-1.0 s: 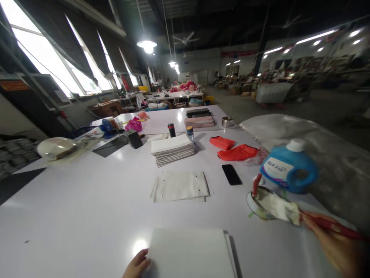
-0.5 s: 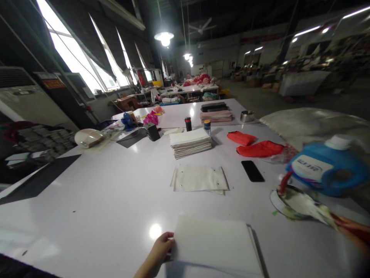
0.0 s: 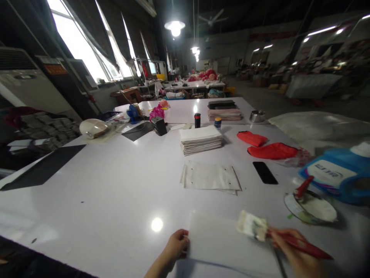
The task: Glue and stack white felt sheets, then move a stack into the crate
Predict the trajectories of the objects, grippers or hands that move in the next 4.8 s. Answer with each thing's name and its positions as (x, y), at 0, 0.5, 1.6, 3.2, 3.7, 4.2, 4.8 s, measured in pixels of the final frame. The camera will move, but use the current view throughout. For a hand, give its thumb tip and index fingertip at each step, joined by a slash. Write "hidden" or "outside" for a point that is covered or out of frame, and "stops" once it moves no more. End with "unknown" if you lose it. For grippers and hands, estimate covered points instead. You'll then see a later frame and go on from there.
red-handled glue brush: (280, 236) (258, 234) hidden (267, 268) hidden hidden (256, 235)
white felt sheet: (230, 244) (228, 242) (171, 201) (123, 190) stops
white felt sheet: hidden hidden (232, 243) (225, 242) (160, 182) (145, 197) (149, 196)
left hand: (191, 241)/(189, 237) (190, 243)/(189, 237) (146, 223)/(143, 218) (192, 241)/(189, 238) (140, 206)/(137, 205) (130, 207)/(125, 206) (189, 242)/(188, 236)
right hand: (275, 233)/(280, 233) (255, 232)/(259, 236) unknown

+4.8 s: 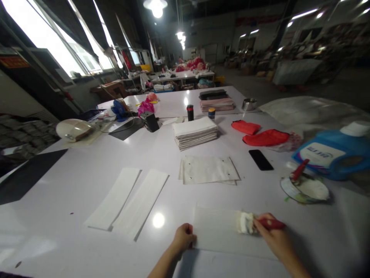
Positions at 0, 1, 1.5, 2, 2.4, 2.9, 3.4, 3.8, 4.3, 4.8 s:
red-handled glue brush: (260, 224) (347, 260) (336, 223) (328, 198) stops
white felt sheet: (231, 231) (230, 230) (226, 230) (199, 208) (153, 190) (91, 205) (123, 200) (207, 223) (218, 261) (212, 241)
grey fabric panel with snaps: (209, 169) (209, 169) (209, 169) (209, 169) (211, 168) (197, 156) (205, 231) (212, 265) stops
left hand: (194, 239)/(192, 233) (191, 236)/(187, 231) (187, 240)/(182, 236) (168, 234)/(163, 231) (138, 241)/(133, 236) (101, 263)/(96, 259) (120, 253)/(115, 248) (160, 241)/(160, 235) (165, 242)/(167, 241) (171, 232)/(170, 226)
right hand: (255, 220)/(258, 224) (333, 252)/(340, 255) unknown

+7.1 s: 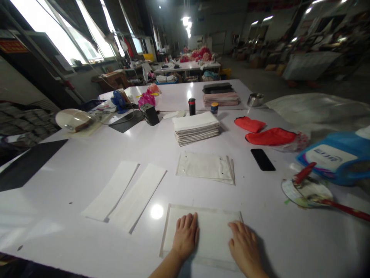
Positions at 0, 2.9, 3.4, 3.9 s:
white felt sheet: (139, 196) (139, 196) (131, 198) (174, 218)
left hand: (197, 229)/(197, 214) (130, 243)/(131, 235) (115, 227)/(120, 224) (122, 228)/(126, 227)

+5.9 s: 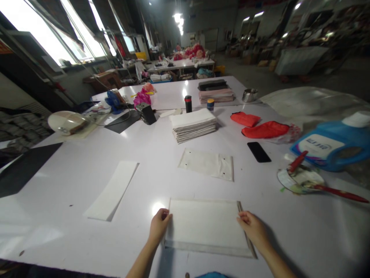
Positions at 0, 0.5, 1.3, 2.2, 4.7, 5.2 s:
left hand: (171, 214)/(169, 213) (171, 214)/(169, 210) (203, 225)/(201, 206) (194, 220)/(188, 199) (150, 220)/(149, 215) (95, 219)/(100, 215)
right hand: (239, 218)/(239, 216) (239, 217)/(239, 216) (222, 215)/(220, 206) (231, 188)/(230, 186) unknown

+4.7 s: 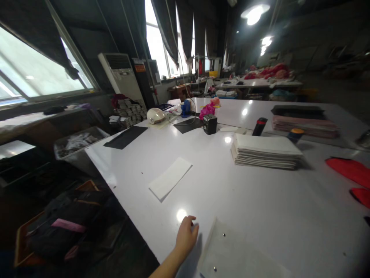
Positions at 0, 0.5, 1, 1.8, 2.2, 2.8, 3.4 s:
white felt sheet: (171, 178) (170, 176) (250, 226) outside outside outside outside
left hand: (194, 226)/(193, 219) (156, 194)/(159, 193) (208, 227)/(204, 229) (218, 236)/(215, 228) stops

